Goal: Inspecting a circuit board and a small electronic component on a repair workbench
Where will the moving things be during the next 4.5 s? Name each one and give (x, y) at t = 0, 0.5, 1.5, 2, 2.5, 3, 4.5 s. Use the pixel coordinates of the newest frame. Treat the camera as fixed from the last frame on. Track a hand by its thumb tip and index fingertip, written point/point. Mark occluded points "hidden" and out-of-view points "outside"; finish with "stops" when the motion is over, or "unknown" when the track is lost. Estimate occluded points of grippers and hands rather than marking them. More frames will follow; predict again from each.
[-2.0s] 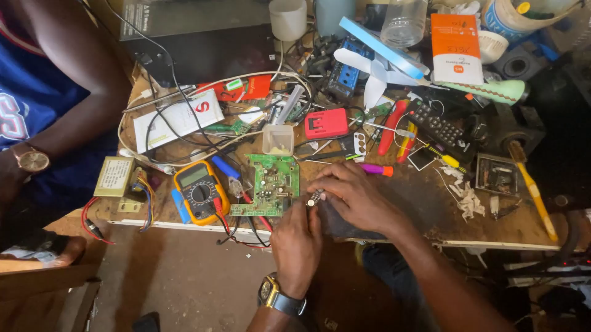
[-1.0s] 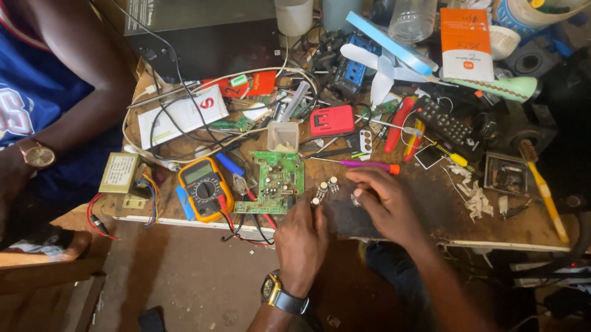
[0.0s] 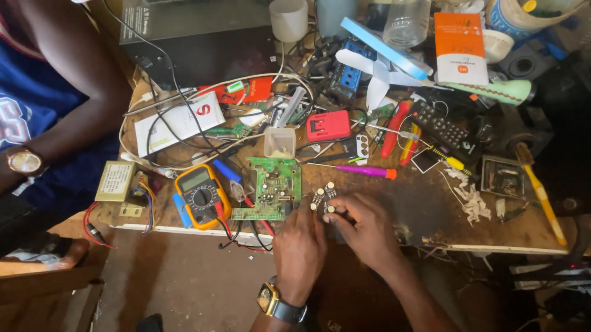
left hand: (315, 216)/(309, 195) (312, 214)/(309, 196) (327, 214)/(310, 194) (330, 214)/(308, 191) (330, 215)/(323, 201) stops
right hand: (326, 216)/(329, 206) (327, 212)/(325, 203) (337, 191)/(325, 179) (337, 195)/(328, 185) stops

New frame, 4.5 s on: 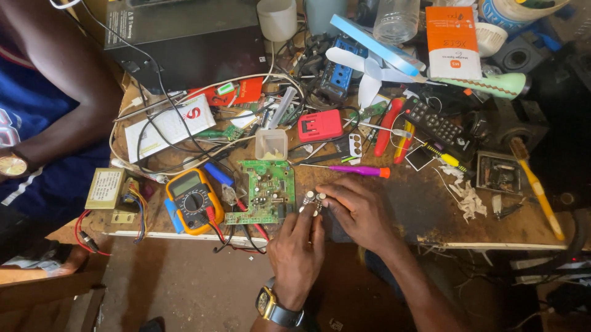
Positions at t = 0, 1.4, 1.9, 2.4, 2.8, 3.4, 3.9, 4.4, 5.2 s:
small metal potentiometer: (302, 208) hidden hidden (318, 219) (315, 218) (314, 217) (335, 233) stops
small metal potentiometer: (310, 195) (311, 195) (315, 206) (321, 209) (319, 211) hidden hidden hidden (335, 223)
small metal potentiometer: (321, 196) (320, 200) (321, 204) (328, 205) (328, 200) (325, 197) (367, 206) (378, 201) hidden
small metal potentiometer: (315, 212) (312, 215) (314, 217) hidden hidden hidden (371, 214) (382, 208) (394, 208)
left hand: (318, 217)/(316, 204) (320, 215)/(306, 196) (322, 217)/(308, 196) (325, 220)/(314, 196) (324, 220)/(313, 196) (318, 219)/(315, 199) (341, 237)/(339, 213) (346, 234)/(339, 210) (341, 235)/(331, 202)
right hand: (325, 200)/(316, 186) (328, 202)/(313, 187) (328, 209)/(310, 192) (326, 212)/(316, 200) (330, 204)/(319, 194) (329, 200)/(318, 188) (373, 213)/(363, 198) (386, 206)/(378, 191) (355, 228)/(344, 219)

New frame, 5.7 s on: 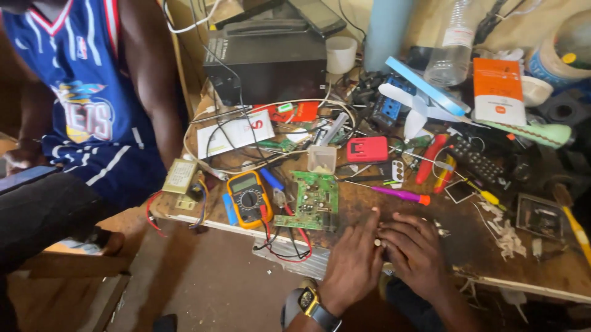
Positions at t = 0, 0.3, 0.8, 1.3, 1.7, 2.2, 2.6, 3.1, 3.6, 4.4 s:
left hand: (381, 247)/(376, 210) (377, 247)/(373, 238) (375, 244)/(373, 241) (374, 242)/(373, 235) (378, 243)/(377, 235) (381, 246)/(377, 236) (380, 248)/(378, 233) (380, 246)/(374, 239) (380, 245)/(379, 223) (380, 245)/(377, 223)
right hand: (387, 240)/(379, 232) (389, 240)/(379, 232) (386, 240)/(376, 227) (385, 239)/(383, 229) (388, 238)/(381, 225) (398, 238)/(381, 228) (392, 238)/(386, 226) (403, 240)/(383, 224) stops

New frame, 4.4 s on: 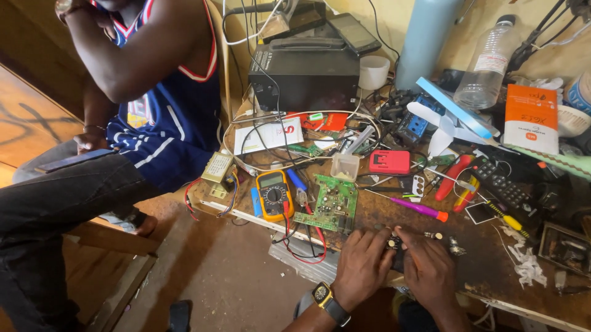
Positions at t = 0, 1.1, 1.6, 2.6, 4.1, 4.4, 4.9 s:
small metal potentiometer: (437, 235) (437, 235) (437, 235) (437, 235) (410, 235) stops
left hand: (392, 249)/(391, 229) (393, 248)/(382, 253) (394, 247)/(385, 253) (397, 249)/(388, 251) (393, 249)/(390, 231) stops
right hand: (413, 247)/(397, 229) (401, 245)/(395, 229) (402, 244)/(396, 229) (455, 253)/(455, 249) (407, 243)/(406, 231) stops

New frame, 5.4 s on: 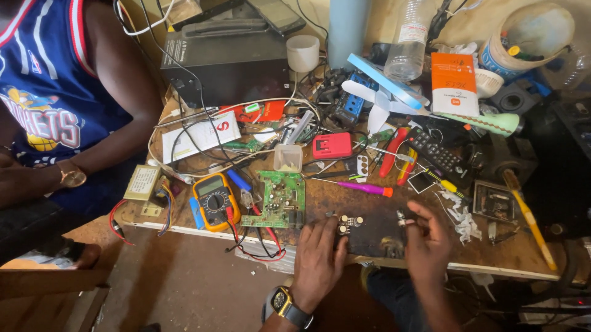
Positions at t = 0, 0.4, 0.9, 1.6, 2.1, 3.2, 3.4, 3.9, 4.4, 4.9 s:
small metal potentiometer: (404, 220) (405, 220) (395, 228) (398, 224) (375, 236) (359, 227) stops
left hand: (344, 238)/(338, 217) (344, 238)/(341, 223) (343, 238)/(340, 223) (343, 237)/(339, 221) (342, 236)/(340, 230) (342, 234)/(343, 225) (342, 233)/(343, 224) (342, 234)/(341, 225) (338, 230)/(340, 210) (345, 231)/(341, 209)
right hand: (412, 223)/(414, 204) (399, 224)/(405, 203) (394, 233)/(390, 221) (393, 234)/(403, 211) (374, 242)/(373, 227) (361, 236)/(363, 221) (362, 236)/(363, 226) (380, 229)/(371, 215) (358, 240)/(361, 209) (357, 236)/(358, 211)

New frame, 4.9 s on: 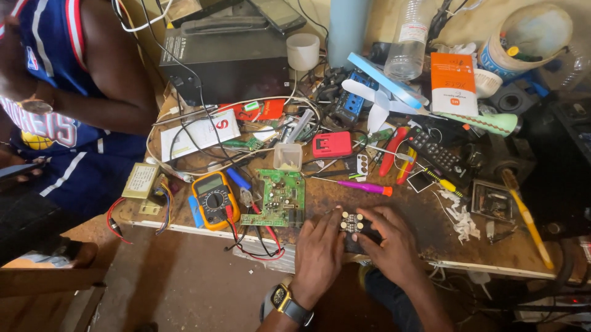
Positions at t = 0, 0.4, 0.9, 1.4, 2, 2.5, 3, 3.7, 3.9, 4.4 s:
left hand: (344, 229)/(341, 207) (344, 230)/(342, 211) (329, 238)/(338, 211) (333, 226)/(339, 211) (343, 233)/(340, 212) stops
right hand: (356, 235)/(357, 209) (357, 234)/(356, 211) (361, 237)/(360, 207) (361, 236)/(358, 209) (365, 234)/(369, 209) (367, 236)/(362, 212) (355, 235)/(356, 206) (354, 236)/(353, 212) stops

